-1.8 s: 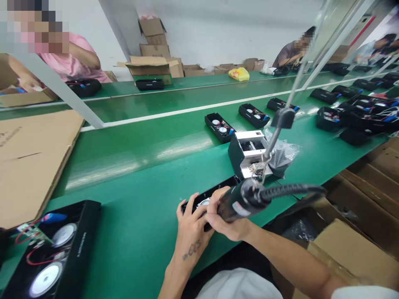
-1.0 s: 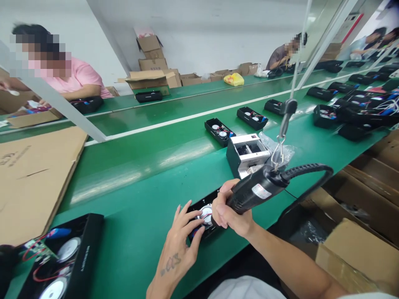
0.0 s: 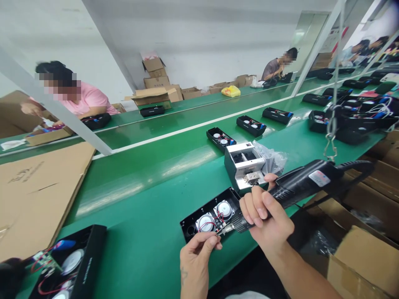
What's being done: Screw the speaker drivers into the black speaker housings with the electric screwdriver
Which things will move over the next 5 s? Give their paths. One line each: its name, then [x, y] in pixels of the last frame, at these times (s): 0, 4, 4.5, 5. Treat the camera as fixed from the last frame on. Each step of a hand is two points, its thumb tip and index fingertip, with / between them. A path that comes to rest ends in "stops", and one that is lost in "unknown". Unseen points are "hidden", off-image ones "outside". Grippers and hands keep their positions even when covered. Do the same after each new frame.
black electric screwdriver: [288, 189] [260, 170] stops
black speaker housing with drivers: [213, 220] [182, 147] stops
black speaker housing with drivers: [67, 267] hidden [187, 233] [202, 214]

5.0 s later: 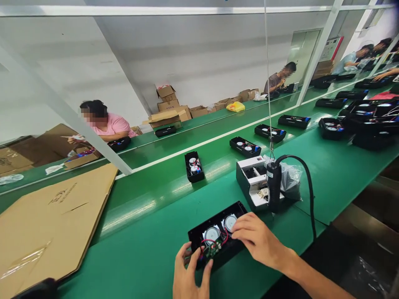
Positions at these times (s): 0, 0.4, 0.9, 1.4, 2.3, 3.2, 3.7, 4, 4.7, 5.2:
black speaker housing with drivers: [219, 233] [219, 230] [221, 230] [221, 229] [226, 238] [222, 233] [222, 232] [222, 231] [227, 236] [226, 239]
left hand: [204, 257]/[201, 248] [206, 250]/[203, 246] [211, 254]/[212, 241] [212, 248]/[212, 243] [223, 265]/[221, 255] [221, 245]/[211, 249] [222, 246]/[214, 250] [222, 246]/[213, 250] [225, 262]/[223, 260] [223, 257]/[221, 263]
right hand: [239, 233]/[231, 239] [217, 244]/[212, 238] [227, 238]/[226, 245] [226, 242]/[223, 244] [237, 250]/[235, 261] [223, 247]/[212, 236] [222, 245]/[212, 240] [223, 244]/[216, 237] [244, 217]/[237, 202] [264, 196]/[267, 190]

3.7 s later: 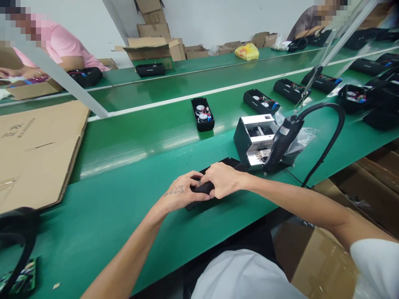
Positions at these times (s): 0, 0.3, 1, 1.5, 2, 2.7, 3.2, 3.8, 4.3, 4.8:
black electric screwdriver: [282, 143] [282, 143] [282, 143] [279, 153] [294, 123] [256, 177] [231, 182] [257, 174] [289, 132] [313, 158]
black speaker housing with drivers: [211, 184] [211, 184] [215, 188] [214, 190] [218, 186] [208, 191] [205, 191] [207, 193] [215, 190] [214, 193]
left hand: [210, 196]/[201, 199] [209, 196]/[200, 198] [210, 207]/[208, 206] [209, 204]/[206, 208] [216, 201]/[211, 205] [217, 204]/[219, 197] [213, 202]/[219, 190] [211, 203]/[215, 201] [230, 200]/[230, 190] [233, 196]/[229, 199]
right hand: [209, 195]/[199, 190] [210, 195]/[204, 188] [239, 174]/[235, 158] [265, 156]/[269, 151] [267, 133]/[272, 128] [213, 200]/[221, 181] [193, 205]/[212, 197] [223, 187]/[232, 177] [268, 137]/[277, 136] [287, 160]/[285, 151]

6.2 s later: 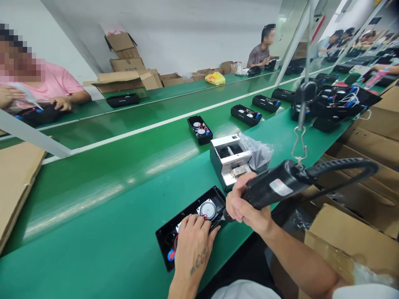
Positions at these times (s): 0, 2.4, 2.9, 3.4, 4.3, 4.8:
black electric screwdriver: [267, 189] [241, 166] [241, 166] [236, 164] [230, 183] [234, 180]
black speaker housing with drivers: [193, 224] [164, 145] stops
left hand: [215, 225]/[210, 229] [171, 176]/[173, 167] [180, 203]/[176, 193] unknown

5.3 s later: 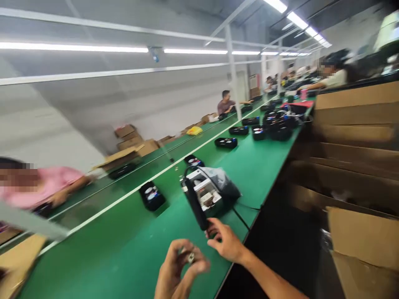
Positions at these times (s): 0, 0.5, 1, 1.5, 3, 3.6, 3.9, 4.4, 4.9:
black electric screwdriver: [195, 203] [196, 202] [190, 208] [174, 205] [134, 208] stops
long metal screwdriver bit: hidden hidden [206, 257] [182, 257] [155, 238] [140, 234] stops
small silver bit collar: [191, 258] [197, 236] hidden hidden hidden [129, 286] stops
left hand: [198, 262]/[192, 253] [203, 237]/[199, 237] [197, 259]/[199, 256] [184, 250]/[188, 262] [153, 235]/[167, 241] [139, 234]/[153, 235] [141, 234]/[155, 231] stops
right hand: [207, 247]/[203, 223] [210, 241]/[210, 219] [201, 242]/[203, 240] [185, 230]/[191, 228] [207, 222]/[204, 218] [150, 249]/[150, 243] [152, 245]/[151, 244] [151, 247]/[148, 248] [151, 247]/[147, 248]

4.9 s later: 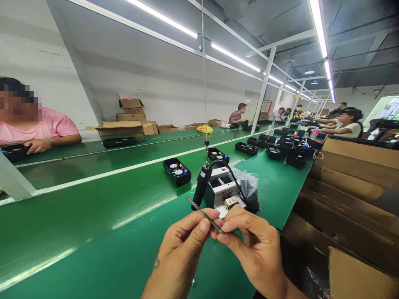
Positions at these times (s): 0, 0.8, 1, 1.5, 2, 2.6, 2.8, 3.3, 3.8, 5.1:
long metal screwdriver bit: [205, 216] [203, 220] [203, 220] [205, 224] [211, 228] [213, 227] [213, 227] [227, 237] [230, 253] [232, 259]
left hand: [213, 218]/[215, 215] [209, 222]/[213, 221] [211, 222]/[214, 224] [215, 231]/[215, 232] [209, 220]/[218, 208] [213, 219]/[215, 209] [215, 221]/[216, 208] [227, 230]/[225, 241] [236, 244]/[236, 256] [240, 260]/[227, 258]
right hand: [217, 237]/[219, 236] [222, 237]/[227, 236] [223, 236]/[229, 234] [228, 230]/[230, 236] [234, 225]/[240, 220] [233, 225]/[242, 218] [233, 226]/[241, 220] [231, 231]/[235, 221] [232, 237]/[236, 229] [236, 235]/[231, 228]

